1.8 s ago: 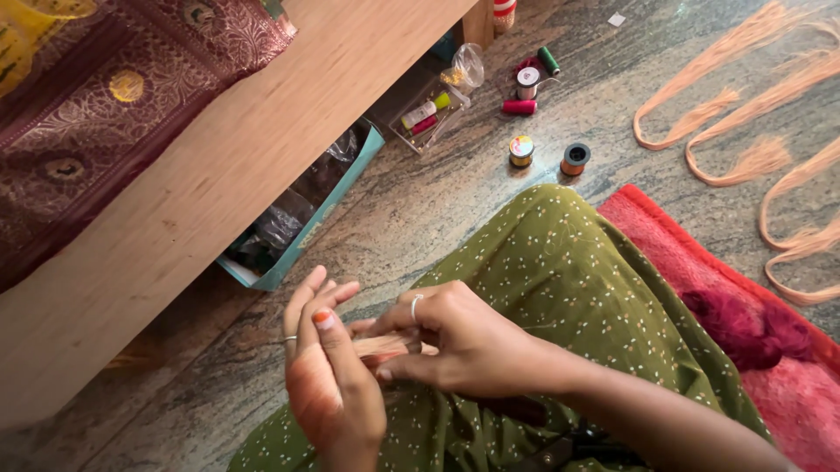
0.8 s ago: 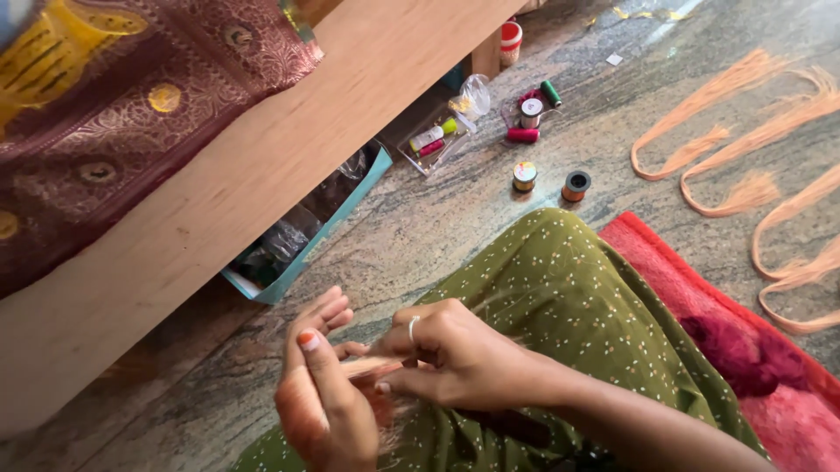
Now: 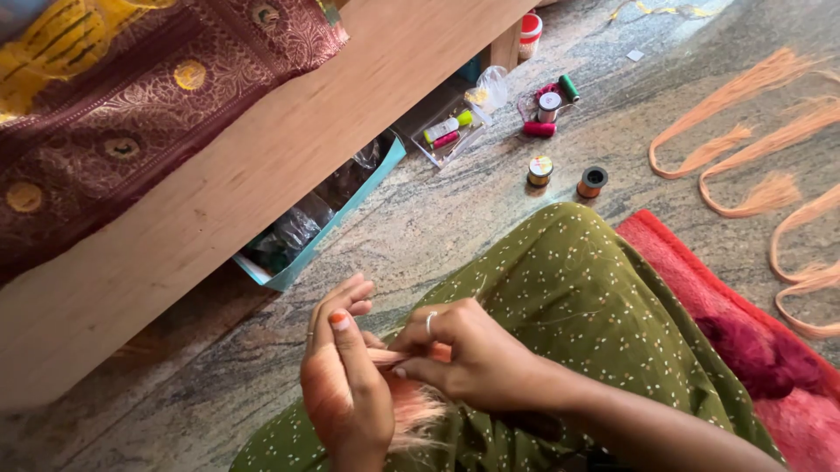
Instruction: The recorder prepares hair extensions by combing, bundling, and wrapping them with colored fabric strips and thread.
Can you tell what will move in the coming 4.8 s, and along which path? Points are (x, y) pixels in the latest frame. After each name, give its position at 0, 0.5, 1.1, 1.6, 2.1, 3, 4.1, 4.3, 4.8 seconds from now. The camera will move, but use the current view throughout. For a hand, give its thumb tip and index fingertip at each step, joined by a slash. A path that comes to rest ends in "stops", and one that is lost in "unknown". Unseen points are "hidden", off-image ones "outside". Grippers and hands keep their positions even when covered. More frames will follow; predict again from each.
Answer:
large peach thread bundle: (407, 400) (395, 379) (396, 371) (385, 383) (387, 386) (389, 383) (358, 358) (332, 359) (361, 368)
thin peach thread strand: hidden hidden hidden (372, 364) (368, 359) (362, 380) (448, 285) (436, 292) (422, 323)
left hand: (337, 310)/(365, 282) (330, 310)/(363, 284) (343, 312)/(373, 290) (313, 311)/(357, 298) (312, 305)/(353, 279) (331, 308)/(377, 310) (258, 318)/(274, 309) (181, 357)/(223, 337) (252, 324)/(289, 313)
right hand: (404, 373)/(396, 358) (415, 371)/(412, 355) (399, 372)/(388, 347) (419, 376)/(415, 366) (426, 361)/(410, 349) (427, 401)/(422, 392) (425, 340)/(417, 353) (472, 333)/(467, 346) (555, 295)/(548, 304)

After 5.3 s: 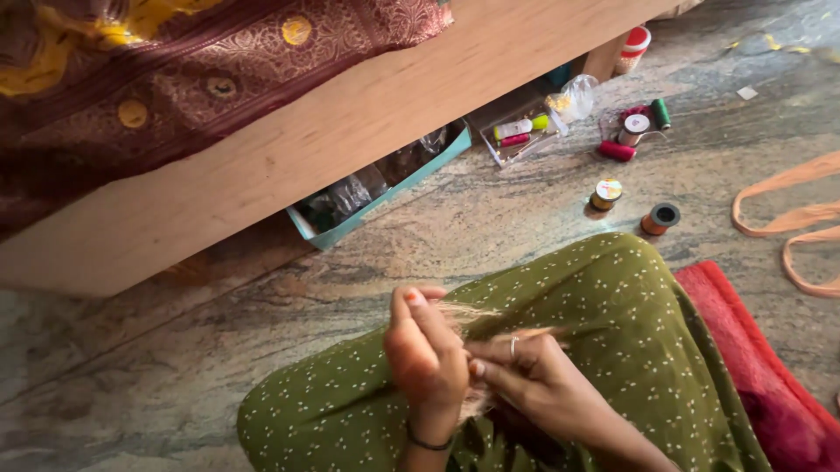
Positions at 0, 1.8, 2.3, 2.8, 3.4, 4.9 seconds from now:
large peach thread bundle: (459, 354) hidden hidden (341, 445) (376, 450) (434, 414)
thin peach thread strand: (470, 351) outside outside stops
right hand: (482, 367)/(465, 347) (802, 312)/(799, 319) (531, 335)/(518, 308) (433, 431)/(442, 441) (446, 382)/(440, 397) (473, 406)/(456, 369)

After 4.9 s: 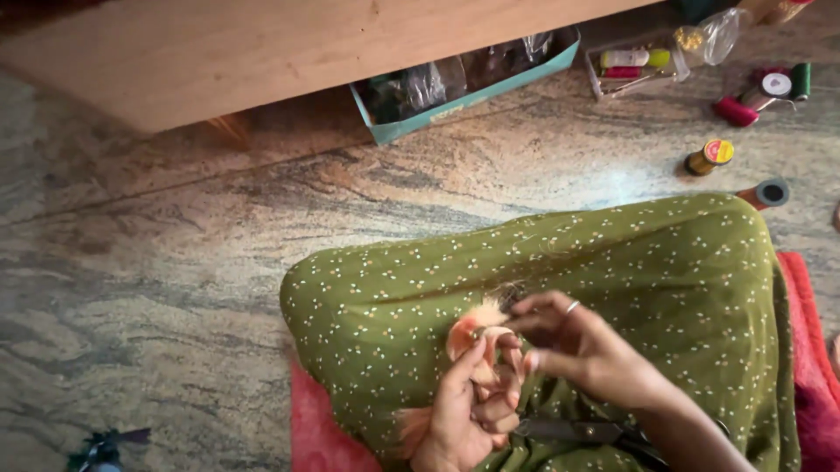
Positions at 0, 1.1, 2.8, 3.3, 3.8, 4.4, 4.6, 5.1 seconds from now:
large peach thread bundle: (478, 347) (507, 397) hidden hidden hidden hidden hidden hidden
maroon thread bundle: (833, 444) (833, 444) (833, 444) (812, 417) outside (650, 313) (621, 315) (609, 267)
left hand: (477, 341)/(511, 351) (485, 386)/(491, 417) unknown
right hand: (525, 348)/(512, 311) outside/(556, 458) (838, 340)/(839, 322) (803, 434)/(801, 408) outside (686, 265)/(687, 250) (669, 283)/(670, 268) (639, 302)/(622, 268)

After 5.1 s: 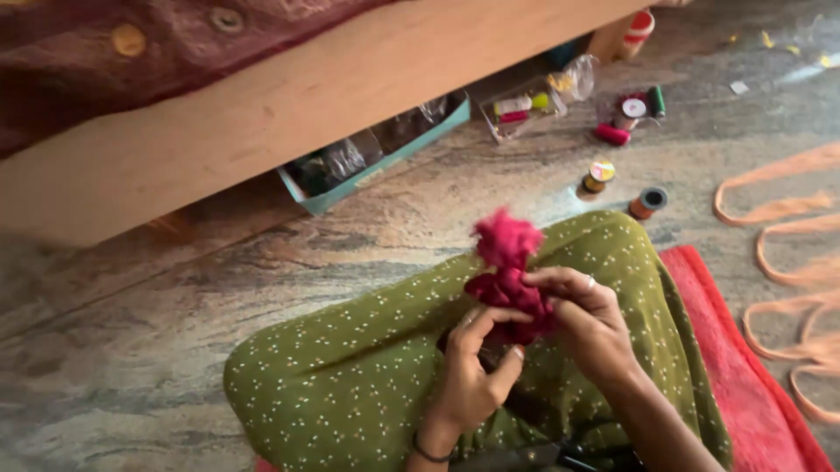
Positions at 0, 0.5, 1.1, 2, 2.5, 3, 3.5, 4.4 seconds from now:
maroon thread bundle: (509, 282) (471, 270) (392, 276) (456, 291) (433, 288) (463, 259) (394, 282) (447, 269)
left hand: (519, 350)/(525, 322) (461, 286)/(445, 251) (411, 288)/(396, 279) (420, 270)/(413, 267) (405, 270)/(400, 264) (410, 257)/(408, 251) (297, 254)/(288, 243) (425, 291)/(440, 257)
right hand: (552, 307)/(531, 278) (505, 282)/(495, 249) (451, 316)/(416, 275) (473, 248)/(464, 248) (443, 274)/(440, 256) (486, 238)/(461, 236) (506, 315)/(486, 287) (460, 262)/(452, 235)

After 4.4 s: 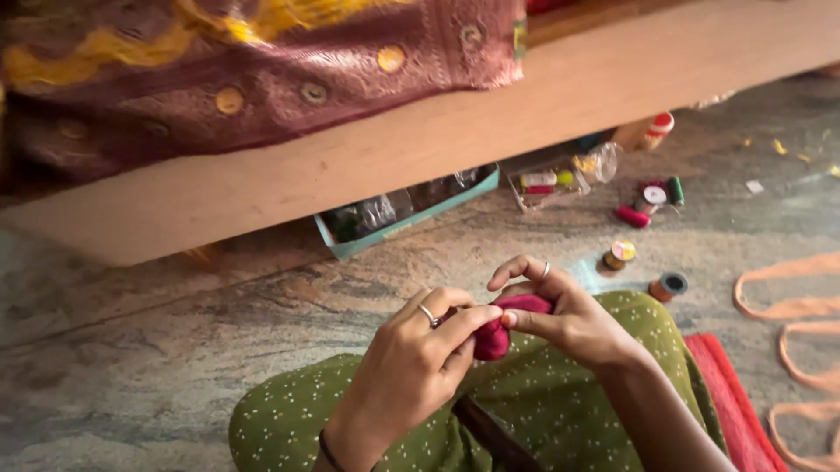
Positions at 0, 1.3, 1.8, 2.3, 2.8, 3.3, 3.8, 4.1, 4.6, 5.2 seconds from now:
maroon thread bundle: (499, 324) (452, 290) (464, 301) (472, 294) (485, 258) (376, 285) (416, 369) (488, 327) (456, 343) (518, 312)
left hand: (477, 342)/(495, 313) (446, 287)/(441, 268) (455, 287)/(448, 275) (461, 282)/(455, 274) (457, 259)/(460, 248) (277, 262)/(277, 247) (453, 408)/(434, 330) (482, 371)/(461, 340) (454, 321)/(461, 306) (487, 286)/(492, 283)
right hand: (503, 317)/(495, 291) (467, 296)/(463, 272) (493, 290)/(486, 267) (502, 282)/(494, 260) (504, 243)/(480, 225) (491, 366)/(475, 363) (487, 364)/(497, 383) (606, 297)/(578, 312) (494, 343)/(495, 285) (666, 307)/(664, 295)

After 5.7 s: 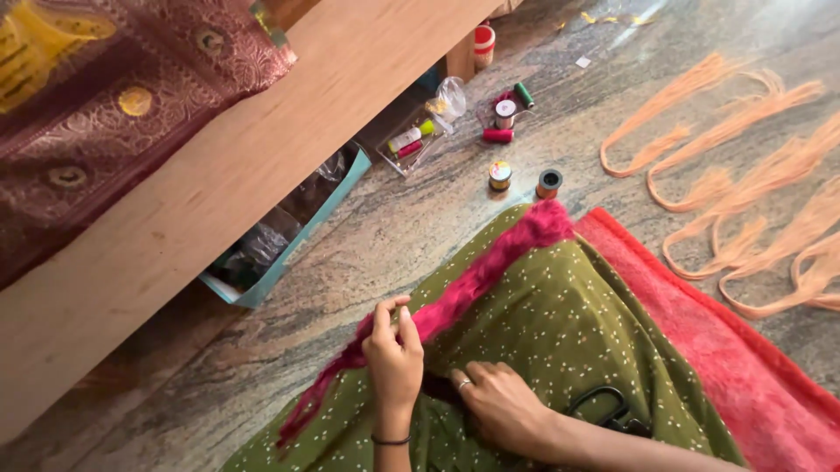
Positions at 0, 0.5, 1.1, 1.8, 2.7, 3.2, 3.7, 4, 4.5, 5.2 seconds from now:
maroon thread bundle: (446, 308) (450, 302) (474, 314) (469, 312) (500, 328) (483, 333) (474, 342) (478, 343) (468, 345) (481, 340)
dark brown comb: (449, 391) (544, 237) (552, 196) (519, 213) (571, 181) (613, 181) (582, 173) (567, 197) (545, 251) (537, 314)
left hand: (403, 310)/(405, 300) (408, 310)/(412, 294) (474, 301)/(472, 288) (465, 307)/(466, 313) (508, 336)/(510, 347) (456, 357)/(460, 368) (443, 356)/(446, 369) (457, 351)/(460, 362) (440, 367)/(442, 382) (455, 359)/(457, 371)
right hand: (474, 412)/(460, 373) (570, 252)/(573, 240) (564, 223)/(568, 218) (542, 233)/(540, 222) (581, 212)/(585, 209) (613, 212)/(615, 210) (589, 210)/(589, 216) (571, 226)/(575, 222) (566, 256)/(558, 248) (565, 319)/(548, 309)

